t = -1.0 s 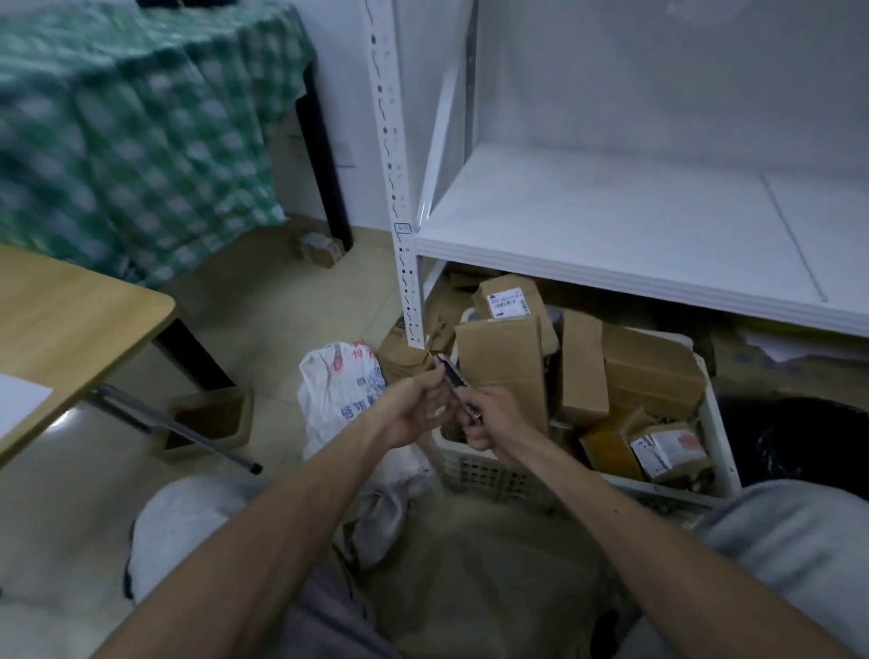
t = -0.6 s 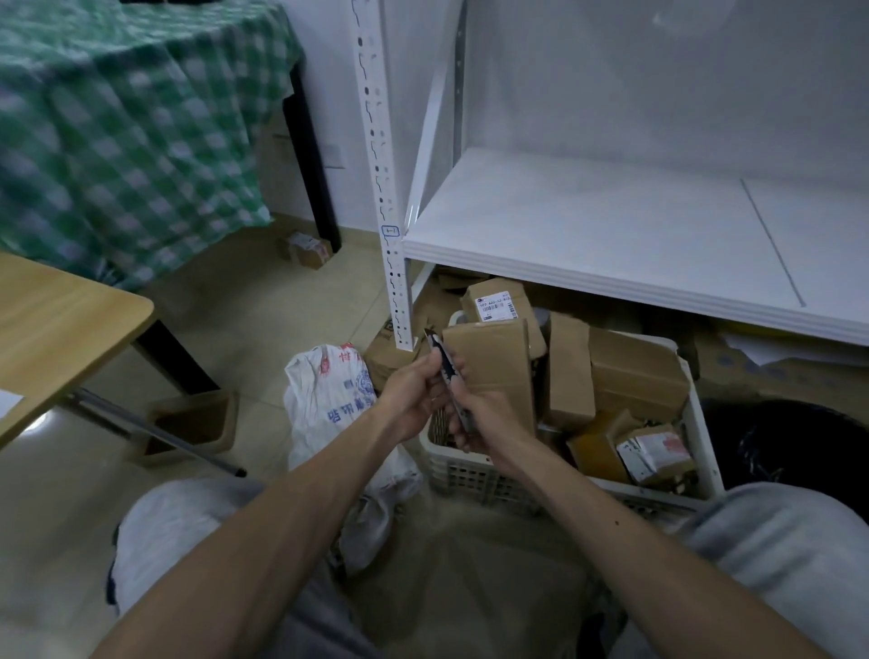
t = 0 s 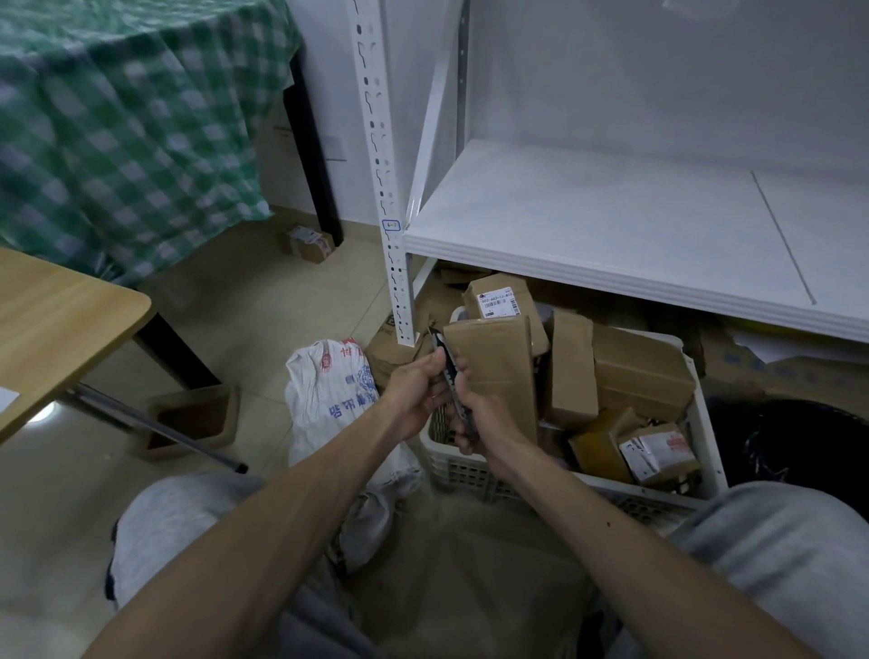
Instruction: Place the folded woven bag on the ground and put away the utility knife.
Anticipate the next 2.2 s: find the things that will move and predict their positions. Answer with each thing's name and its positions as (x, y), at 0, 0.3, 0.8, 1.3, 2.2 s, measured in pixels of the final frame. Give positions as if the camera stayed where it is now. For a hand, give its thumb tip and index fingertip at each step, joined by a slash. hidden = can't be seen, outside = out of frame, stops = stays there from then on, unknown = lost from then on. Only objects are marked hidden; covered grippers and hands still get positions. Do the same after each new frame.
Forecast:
black utility knife: (449, 370) (448, 372) (457, 370) (461, 362) (542, 301)
left hand: (444, 352)/(460, 354) (444, 354)/(460, 359) (451, 357)/(466, 359) (456, 347)/(469, 346) (536, 293)/(539, 294)
right hand: (454, 374)/(449, 414) (452, 378)/(450, 412) (462, 371)/(453, 404) (466, 364)/(457, 389) (551, 320)/(559, 308)

